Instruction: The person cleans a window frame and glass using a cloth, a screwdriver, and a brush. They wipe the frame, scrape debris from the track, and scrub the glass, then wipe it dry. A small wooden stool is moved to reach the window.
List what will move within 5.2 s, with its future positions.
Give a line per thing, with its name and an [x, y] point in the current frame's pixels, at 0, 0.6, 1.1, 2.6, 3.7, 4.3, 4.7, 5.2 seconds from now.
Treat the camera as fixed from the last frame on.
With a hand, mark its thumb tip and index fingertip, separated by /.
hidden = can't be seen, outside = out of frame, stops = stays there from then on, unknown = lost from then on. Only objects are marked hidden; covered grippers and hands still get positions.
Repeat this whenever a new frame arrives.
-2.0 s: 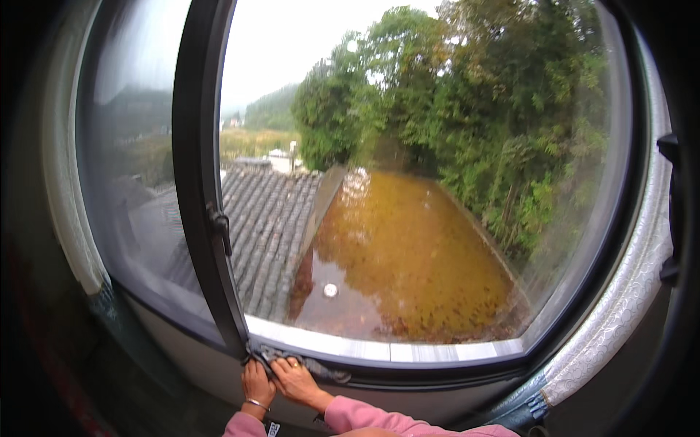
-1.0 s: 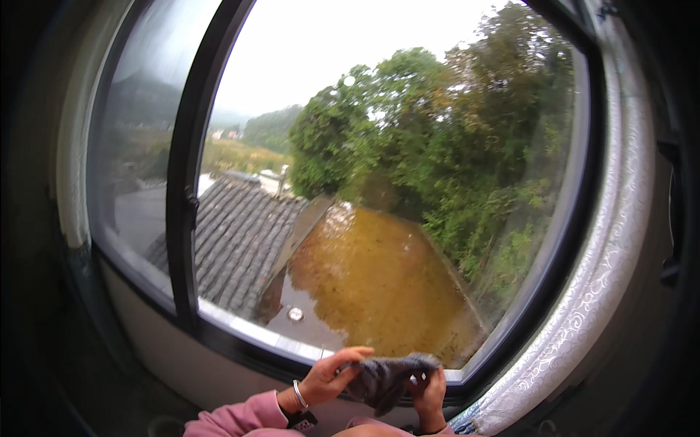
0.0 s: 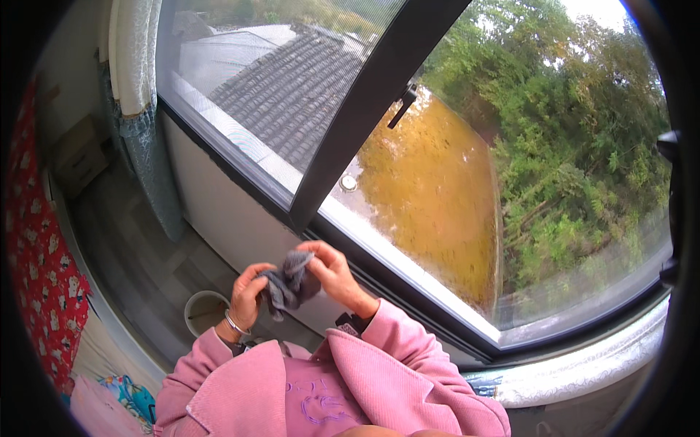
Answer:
gray cleaning cloth: [290, 284] [290, 329] [300, 371] outside outside outside hidden hidden
left hand: [263, 279]/[272, 267] [289, 331]/[289, 320] [297, 381]/[290, 368] outside outside outside unknown
right hand: [306, 260]/[299, 250] [293, 310]/[283, 301] [323, 375]/[314, 373] outside outside outside unknown

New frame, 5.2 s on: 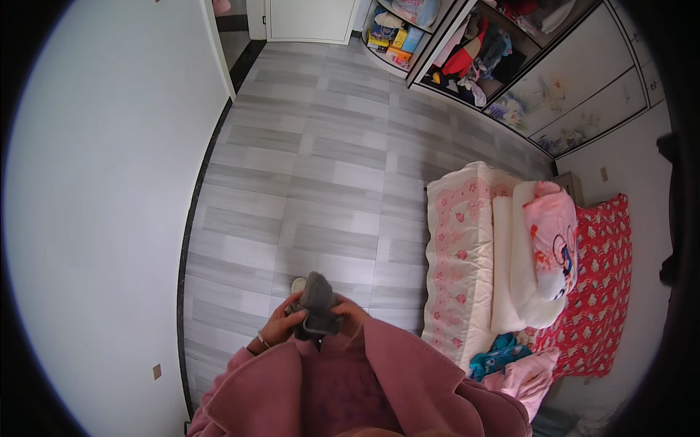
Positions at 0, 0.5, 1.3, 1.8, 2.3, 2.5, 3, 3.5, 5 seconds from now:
gray cleaning cloth: [316, 305] [324, 118] [280, 2] outside outside outside outside outside [192, 2]
white bunny broom with pink grip: hidden hidden [114, 60] [114, 60] [114, 60] [114, 60] [114, 60] [114, 60] [162, 10]
left hand: [304, 311]/[305, 291] [316, 114]/[318, 109] outside/[274, 3] outside outside outside [133, 43]/[133, 45] [88, 86]/[85, 96] [161, 8]/[160, 10]
right hand: [331, 310]/[317, 294] [337, 119]/[329, 119] [288, 1]/[282, 5] outside outside outside outside outside outside

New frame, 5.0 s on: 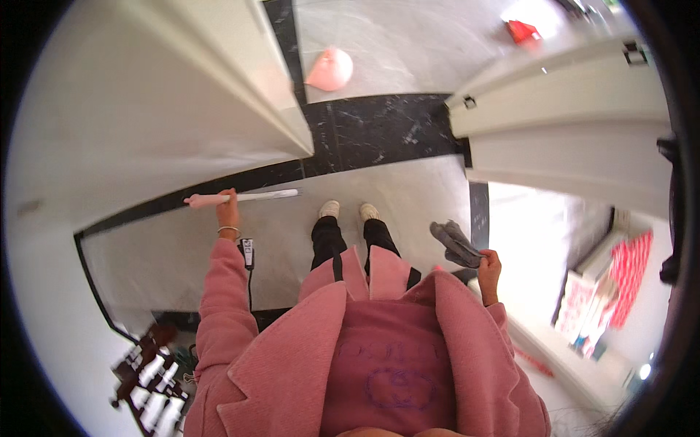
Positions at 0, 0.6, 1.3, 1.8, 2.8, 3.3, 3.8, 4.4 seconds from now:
gray cleaning cloth: [456, 244] [394, 276] [375, 180] [415, 195] [466, 164] hidden hidden hidden
small wooden chair: [336, 315] [336, 315] [313, 311] [305, 300] [466, 277] [545, 256] [564, 269] [542, 329]
white bunny broom with pink grip: [249, 197] [330, 196] hidden hidden hidden hidden hidden hidden
left hand: [233, 190]/[232, 191] [334, 256]/[362, 237] [373, 177]/[372, 171] [421, 190]/[417, 180] [465, 165]/[460, 159] [527, 203]/[522, 198] [559, 236]/[556, 232] [586, 291]/[586, 288]
right hand: [483, 259]/[480, 253] [375, 290]/[378, 280] [311, 382]/[315, 393] [291, 374]/[290, 379] [501, 325]/[497, 330] [571, 290]/[569, 292] [586, 298]/[582, 298] [561, 344]/[558, 345]

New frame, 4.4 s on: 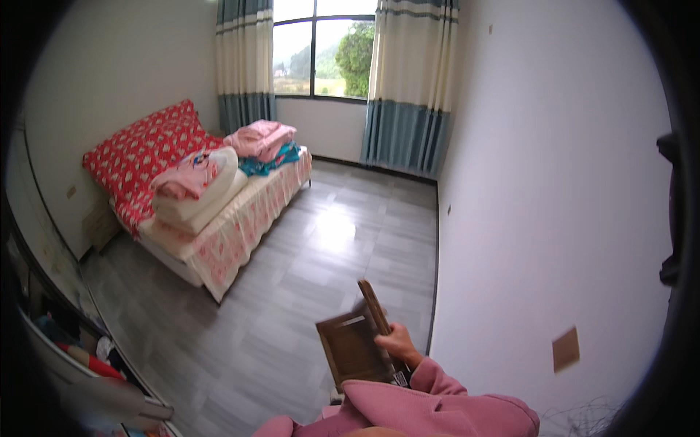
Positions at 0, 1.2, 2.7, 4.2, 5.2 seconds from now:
gray cleaning cloth: hidden [282, 235] [305, 140] [337, 82] [330, 55]
small wooden chair: [359, 341] [390, 206] [324, 133] hidden hidden
left hand: [243, 365]/[238, 362] [277, 237]/[271, 240] [305, 138]/[304, 141] [323, 88]/[324, 86] [319, 64]/[317, 62]
right hand: [378, 338]/[383, 335] [403, 216]/[405, 217] [334, 135]/[334, 135] [341, 77]/[340, 80] [327, 52]/[326, 50]

